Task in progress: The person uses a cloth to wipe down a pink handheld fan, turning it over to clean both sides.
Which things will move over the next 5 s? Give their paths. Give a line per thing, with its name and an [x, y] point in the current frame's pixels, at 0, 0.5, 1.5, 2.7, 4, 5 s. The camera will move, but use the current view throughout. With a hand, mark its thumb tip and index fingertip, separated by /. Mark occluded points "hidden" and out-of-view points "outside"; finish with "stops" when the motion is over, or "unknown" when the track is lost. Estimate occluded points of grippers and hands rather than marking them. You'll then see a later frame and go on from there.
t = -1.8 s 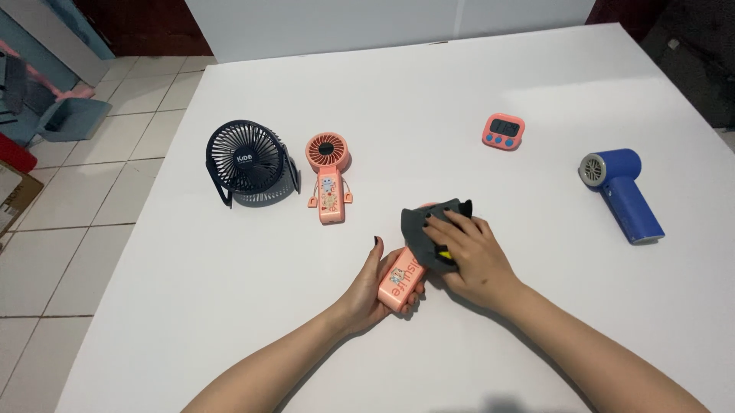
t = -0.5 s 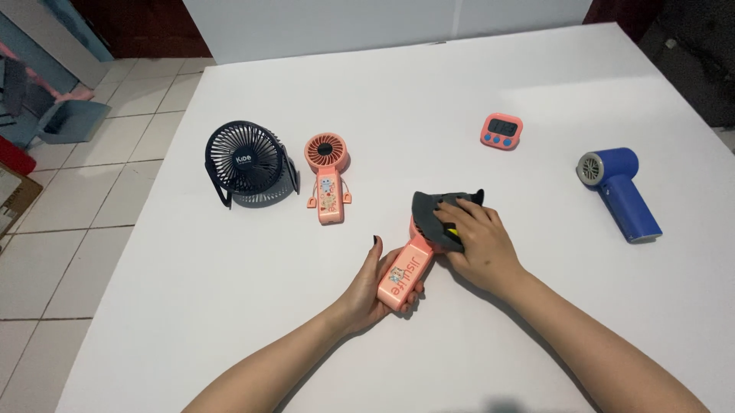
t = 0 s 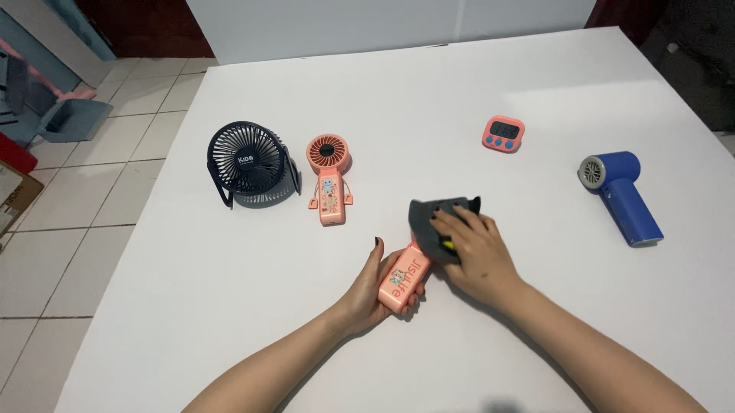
dark gray and yellow cloth: [442, 229] [434, 237] [435, 221] [421, 246] [422, 248] [404, 282]
right hand: [446, 258]/[435, 221] [444, 269]/[427, 231] [444, 249]/[428, 216] [429, 285]/[412, 242] [423, 284]/[418, 236] [416, 310]/[395, 272]

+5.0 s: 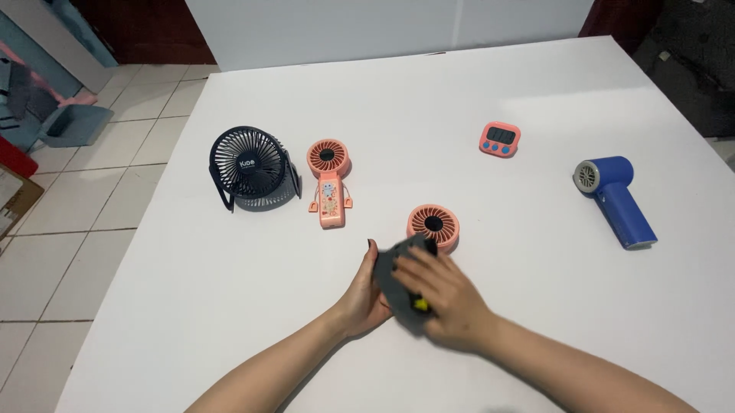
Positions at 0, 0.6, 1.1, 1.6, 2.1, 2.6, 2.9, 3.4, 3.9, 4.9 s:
dark gray and yellow cloth: [405, 282] [397, 316] [394, 322] [398, 315] [404, 311] [400, 325] [405, 300] [398, 309] [398, 317] [396, 327]
left hand: [372, 245]/[420, 256] [376, 242]/[420, 254] [377, 244]/[419, 255] [380, 243]/[417, 253] [395, 255]/[423, 272] [390, 252]/[421, 264] [382, 247]/[424, 258] [378, 245]/[420, 256] stops
right hand: [417, 310]/[397, 272] [426, 347]/[395, 318] [417, 352]/[393, 333] [422, 344]/[395, 325] [428, 343]/[399, 319] [433, 358]/[395, 330] [421, 329]/[396, 296] [424, 338]/[386, 304] [433, 345]/[388, 322] [422, 351]/[387, 333]

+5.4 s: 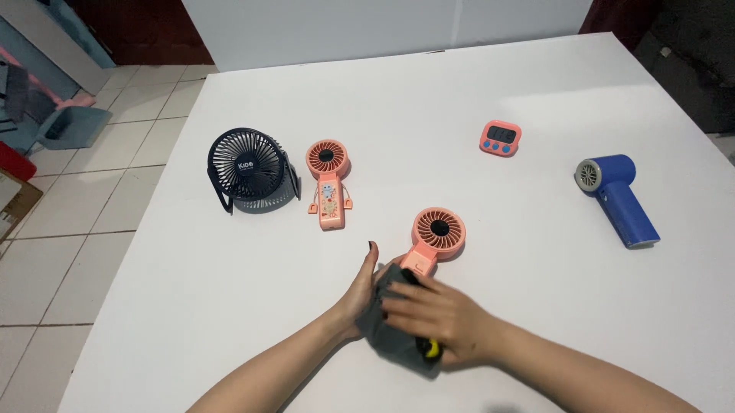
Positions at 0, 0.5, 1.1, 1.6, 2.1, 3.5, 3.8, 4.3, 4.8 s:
dark gray and yellow cloth: [400, 319] [409, 301] [413, 280] [404, 302] [400, 311] [398, 313] [410, 285] [415, 271] [411, 277]
right hand: [424, 348]/[391, 319] [425, 325]/[396, 301] [424, 308]/[401, 271] [433, 327]/[393, 298] [418, 340]/[388, 308] [423, 340]/[386, 312] [427, 313]/[402, 279] [429, 306]/[407, 266] [417, 311]/[401, 273]

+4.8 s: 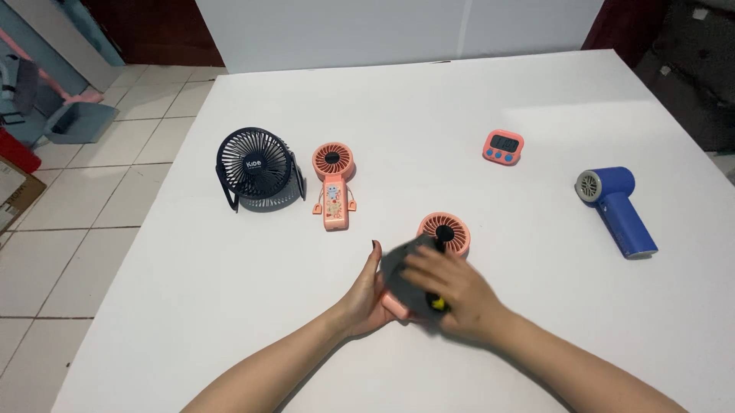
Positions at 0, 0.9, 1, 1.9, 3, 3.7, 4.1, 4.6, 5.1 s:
dark gray and yellow cloth: [416, 280] [410, 292] [416, 277] [435, 248] [427, 247] [443, 237] [434, 242] stops
right hand: [421, 314]/[406, 275] [433, 317]/[401, 289] [427, 310]/[407, 267] [440, 281]/[430, 242] [448, 280]/[419, 242] [451, 269]/[434, 233] [448, 274]/[428, 239] [445, 279]/[423, 246] [447, 280]/[423, 243]

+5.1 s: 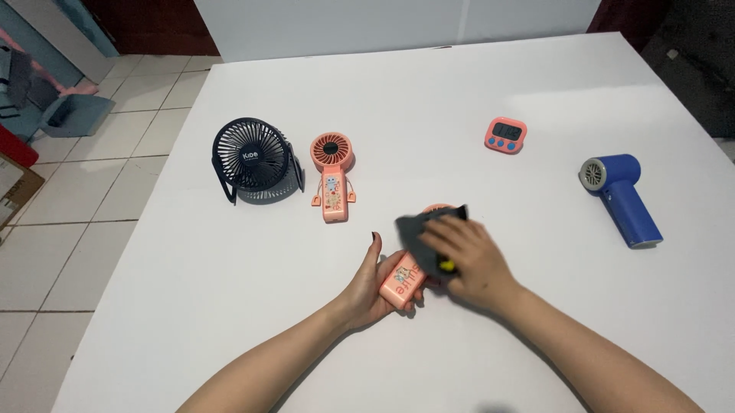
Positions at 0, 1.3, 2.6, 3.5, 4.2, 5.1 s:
dark gray and yellow cloth: [431, 241] [408, 273] [415, 255] [431, 238] [432, 231] [422, 239]
right hand: [447, 275]/[422, 238] [431, 298]/[397, 264] [439, 282]/[410, 243] [440, 268]/[425, 228] [442, 265]/[428, 221] [437, 271]/[414, 235]

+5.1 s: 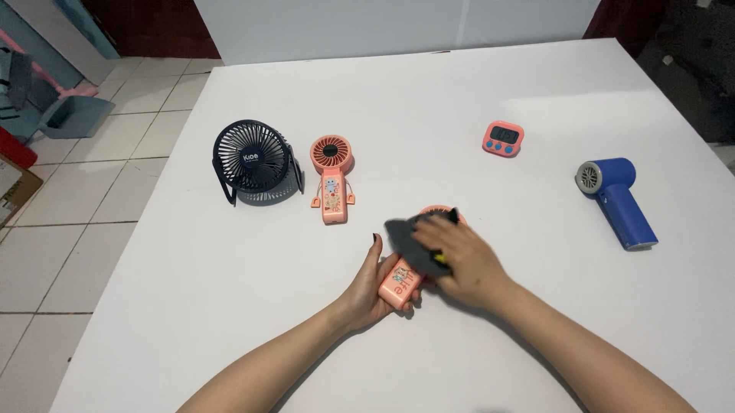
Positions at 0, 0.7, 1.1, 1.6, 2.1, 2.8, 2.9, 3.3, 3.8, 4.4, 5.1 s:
dark gray and yellow cloth: [423, 241] [433, 237] [421, 252] [423, 240] [421, 245] [442, 225] [427, 242] [443, 227] [440, 232] [436, 232] [405, 282]
right hand: [438, 273]/[415, 237] [441, 268]/[426, 227] [428, 282]/[412, 240] [435, 274]/[414, 234] [436, 278]/[409, 238] [445, 255]/[433, 218] [434, 270]/[422, 230] [448, 257]/[435, 220] [447, 263]/[431, 223] [438, 259]/[430, 222] [425, 310]/[394, 266]

